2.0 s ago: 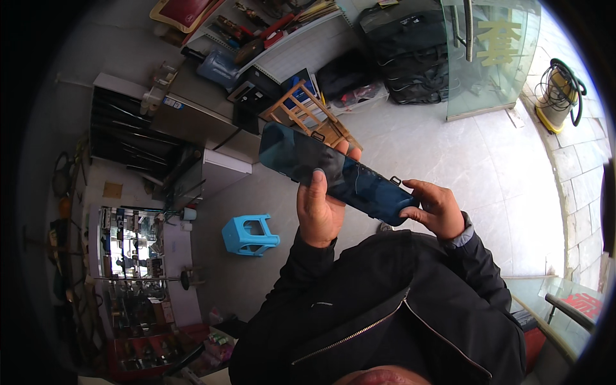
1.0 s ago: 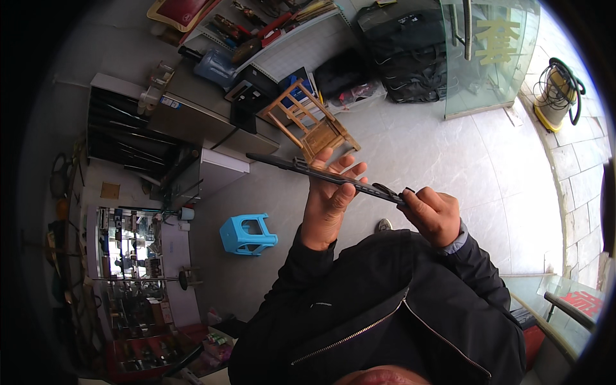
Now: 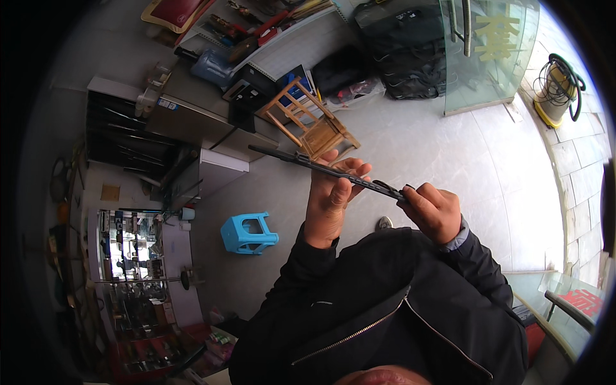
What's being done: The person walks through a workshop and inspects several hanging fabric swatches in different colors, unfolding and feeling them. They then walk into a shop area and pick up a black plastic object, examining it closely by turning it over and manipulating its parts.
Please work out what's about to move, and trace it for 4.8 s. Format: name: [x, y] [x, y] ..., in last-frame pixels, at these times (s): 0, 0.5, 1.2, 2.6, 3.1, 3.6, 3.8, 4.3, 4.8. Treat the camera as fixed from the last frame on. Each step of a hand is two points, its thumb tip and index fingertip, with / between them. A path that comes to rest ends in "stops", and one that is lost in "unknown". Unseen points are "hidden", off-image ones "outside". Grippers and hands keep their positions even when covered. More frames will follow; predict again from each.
black clip-on rearview mirror with blue-tinted glass: [333, 172] [332, 182] [330, 190] [318, 176] [338, 165] [351, 156] [354, 160] [354, 164] [355, 165]
left hand: [343, 180]/[337, 150] [326, 195]/[330, 140] [324, 196]/[341, 160] [289, 198]/[347, 151] [309, 175]/[368, 154] [323, 149]/[376, 149] [325, 153]/[379, 152] [326, 164]/[382, 159] [326, 170]/[383, 162]
right hand: [405, 205]/[407, 189] [412, 206]/[407, 191] [406, 210]/[404, 199] [389, 218]/[391, 209] [392, 198]/[391, 188] [382, 206]/[376, 196] stops

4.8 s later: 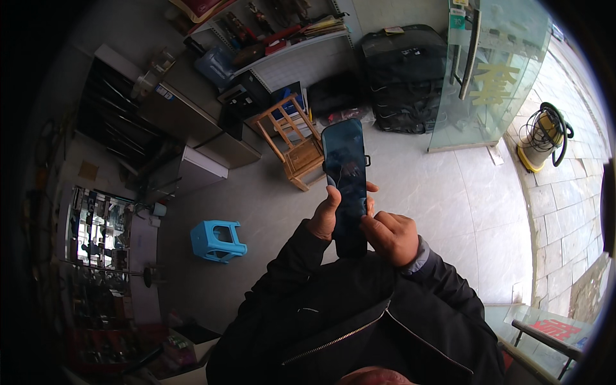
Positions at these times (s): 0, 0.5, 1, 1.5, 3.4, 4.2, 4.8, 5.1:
black clip-on rearview mirror with blue-tinted glass: [347, 189] [347, 189] [354, 203] [363, 215] [376, 208] [367, 205] stops
left hand: [322, 189]/[373, 189] [323, 194]/[374, 191] [334, 229]/[376, 207] [348, 250]/[375, 213] [374, 239]/[367, 209] [362, 206]/[356, 194] [347, 200]/[345, 185] [342, 195]/[343, 189]
right hand: [370, 232]/[366, 220] [370, 231]/[368, 221] [388, 201]/[391, 189] [387, 209]/[384, 199] [402, 197]/[394, 192] [394, 198]/[394, 192] [375, 206]/[386, 196] [371, 208]/[378, 197]

